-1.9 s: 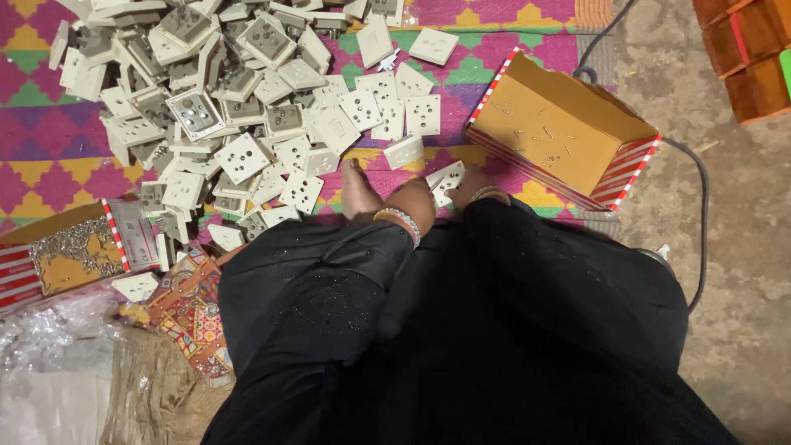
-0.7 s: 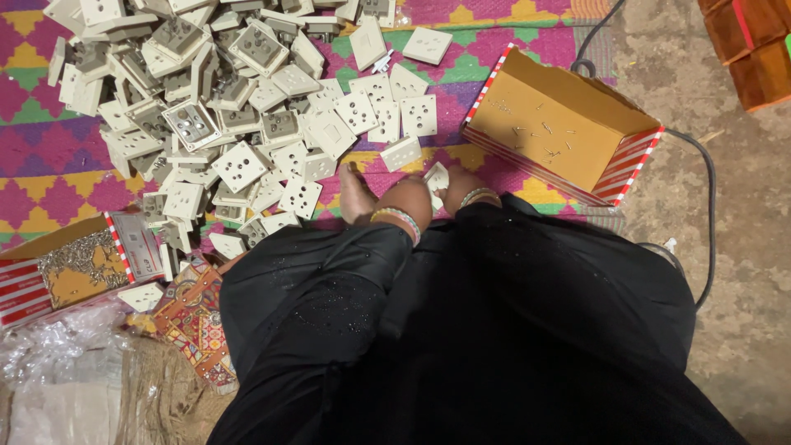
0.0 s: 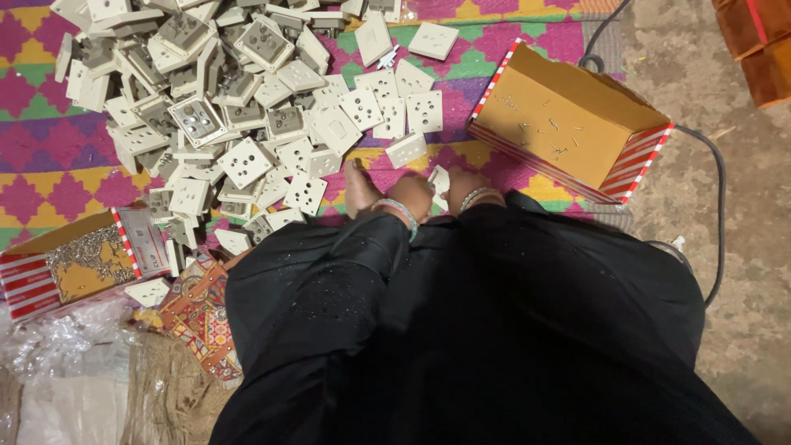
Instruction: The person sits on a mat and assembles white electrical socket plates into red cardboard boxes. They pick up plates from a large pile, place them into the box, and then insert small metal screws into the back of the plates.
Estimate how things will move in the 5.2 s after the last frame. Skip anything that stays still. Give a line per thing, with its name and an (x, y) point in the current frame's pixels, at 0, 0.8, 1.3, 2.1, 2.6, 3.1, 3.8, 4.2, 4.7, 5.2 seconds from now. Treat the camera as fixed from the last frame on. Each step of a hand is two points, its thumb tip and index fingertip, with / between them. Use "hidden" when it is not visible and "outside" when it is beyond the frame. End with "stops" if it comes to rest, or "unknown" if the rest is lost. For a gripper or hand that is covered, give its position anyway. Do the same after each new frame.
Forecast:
left hand: (429, 191)/(426, 201) (437, 183)/(430, 183) (407, 207)/(408, 201) (423, 199)/(421, 193) (426, 200)/(422, 197) (428, 192)/(424, 187) (450, 176)/(440, 184) (420, 189)/(430, 202) (415, 197)/(408, 200) (416, 195)/(414, 190)

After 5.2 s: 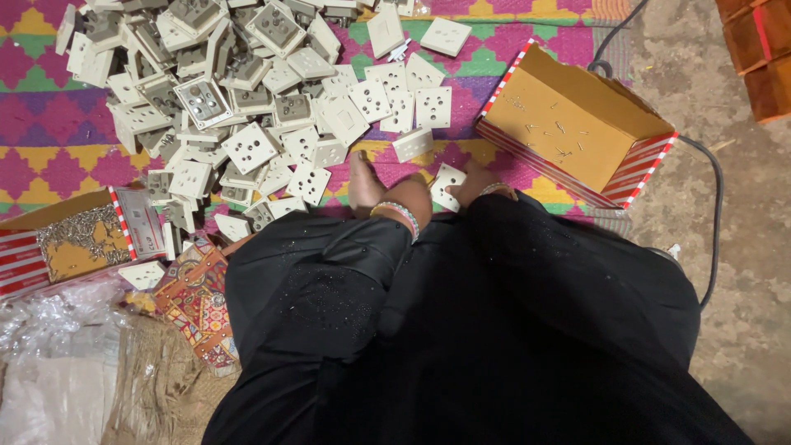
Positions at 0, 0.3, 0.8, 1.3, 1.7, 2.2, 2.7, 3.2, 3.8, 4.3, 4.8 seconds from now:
white socket plate: (447, 187) (449, 188) (454, 185) (454, 149) (450, 139) (448, 149) (414, 100) stops
screwdriver: hidden hidden hidden (421, 140) (413, 137) (414, 141) (363, 108) (407, 165) (468, 247) (429, 282) hidden
left hand: (420, 193)/(418, 188) (423, 193)/(420, 187) (431, 179)/(429, 177) (433, 154)/(428, 154) (425, 151)/(423, 147) (428, 155)/(426, 153) (378, 114)/(377, 112) (398, 126)/(392, 112) (460, 256)/(462, 237) (422, 246)/(446, 239) (290, 121)/(296, 112)
right hand: (448, 190)/(467, 168) (452, 189)/(464, 169) (456, 188)/(466, 169) (461, 161)/(465, 131) (469, 147)/(471, 118) (466, 163)/(476, 129) (462, 183)/(466, 154) (477, 181)/(479, 161) (525, 205)/(535, 204) (458, 287)/(451, 258) (458, 229)/(454, 211)

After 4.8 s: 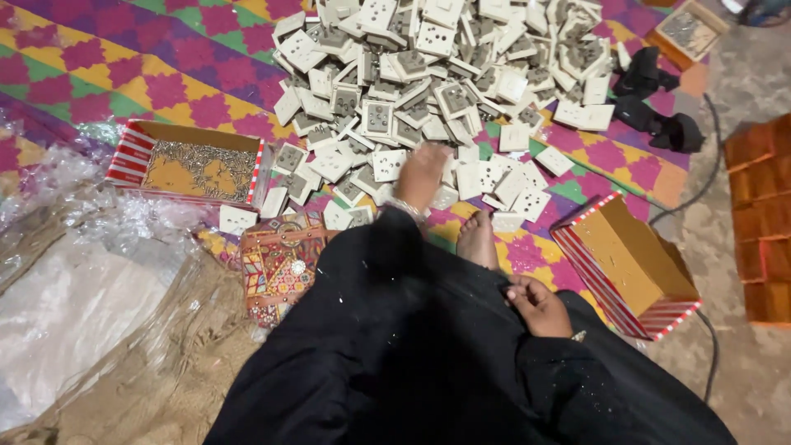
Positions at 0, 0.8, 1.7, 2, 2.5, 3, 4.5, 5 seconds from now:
white socket plate: hidden (351, 52) (581, 288) (629, 309) (715, 333) (556, 289) (523, 281) (513, 286)
left hand: (445, 156)/(450, 152) (353, 56)/(346, 59) (571, 285)/(583, 279) (575, 391)/(585, 355) (448, 421)/(453, 397) (551, 284)/(547, 271) (515, 287)/(507, 284) (519, 283)/(512, 287)
right hand: (511, 293)/(510, 278) (522, 287)/(518, 279) (601, 296)/(574, 282) (640, 328)/(656, 309) (719, 353)/(753, 342) (564, 300)/(576, 284) (515, 295)/(526, 288) (518, 296)/(519, 293)

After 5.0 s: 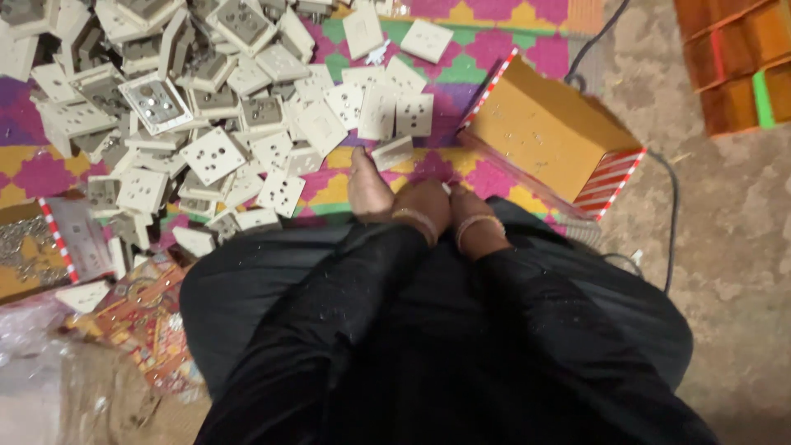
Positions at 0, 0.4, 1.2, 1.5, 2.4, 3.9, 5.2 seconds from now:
left hand: (445, 193)/(441, 197) (420, 207)/(416, 205) (417, 208)/(414, 202) (422, 207)/(419, 206) (453, 182)/(452, 180) (406, 176)/(391, 164) (445, 204)/(440, 207)
right hand: (455, 200)/(456, 194) (444, 197)/(460, 184) (447, 207)/(459, 188) (447, 205)/(457, 190) (456, 196)/(460, 185) (452, 205)/(469, 176) (449, 216)/(459, 204)

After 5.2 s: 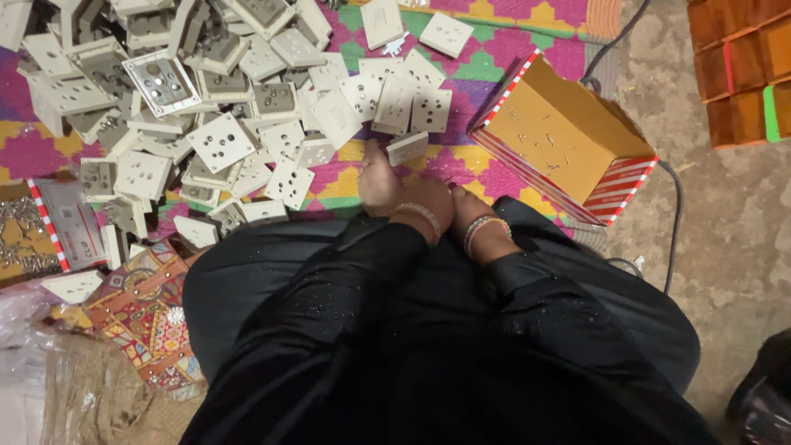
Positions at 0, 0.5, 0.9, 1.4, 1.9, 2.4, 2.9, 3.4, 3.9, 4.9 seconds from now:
white socket plate: (452, 187) (448, 188) (460, 188) (463, 199) (452, 200) (449, 193) (441, 185) (455, 186) (469, 157) (467, 150)
left hand: (445, 196)/(438, 198) (437, 207)/(432, 205) (429, 204)/(424, 202) (428, 203)/(424, 201) (431, 201)/(426, 198) (439, 206)/(433, 205) (438, 189)/(432, 194) (441, 198)/(435, 196) (427, 157)/(413, 159) (439, 206)/(431, 197)
right hand: (446, 208)/(455, 196) (446, 195)/(459, 186) (463, 197)/(480, 162) (466, 203)/(477, 183) (449, 211)/(465, 198) (441, 208)/(456, 194) (441, 207)/(452, 192) (450, 185)/(466, 176) (475, 154)/(465, 146) (475, 155)/(481, 146)

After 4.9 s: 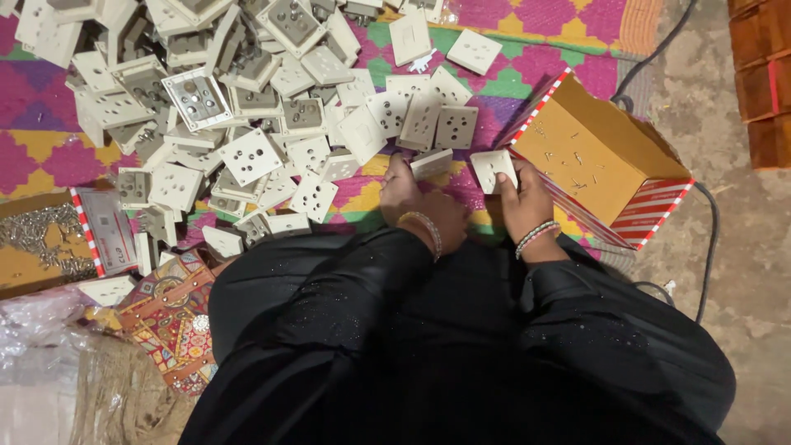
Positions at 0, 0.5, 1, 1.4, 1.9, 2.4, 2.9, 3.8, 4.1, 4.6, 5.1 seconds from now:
white socket plate: (493, 171) (481, 195) (478, 197) (469, 189) (461, 177) (460, 186) (460, 189) (470, 179) (477, 170) (482, 170) hidden
red-brown switch box with two cutouts: hidden hidden hidden hidden hidden hidden hidden outside outside (638, 200) (597, 213)
left hand: (465, 226)/(458, 216) (469, 204)/(475, 180) (466, 201)/(464, 178) (456, 198)/(449, 184) (451, 182)/(438, 187) (450, 188)/(438, 194) (451, 191)/(439, 197) (458, 182)/(445, 189) (469, 174)/(454, 175) (474, 171)/(456, 147) (521, 214)/(534, 163)
right hand: (501, 175)/(507, 166) (486, 206)/(483, 186) (545, 197)/(559, 167) (634, 233)/(648, 208) (714, 200)/(758, 173) unknown

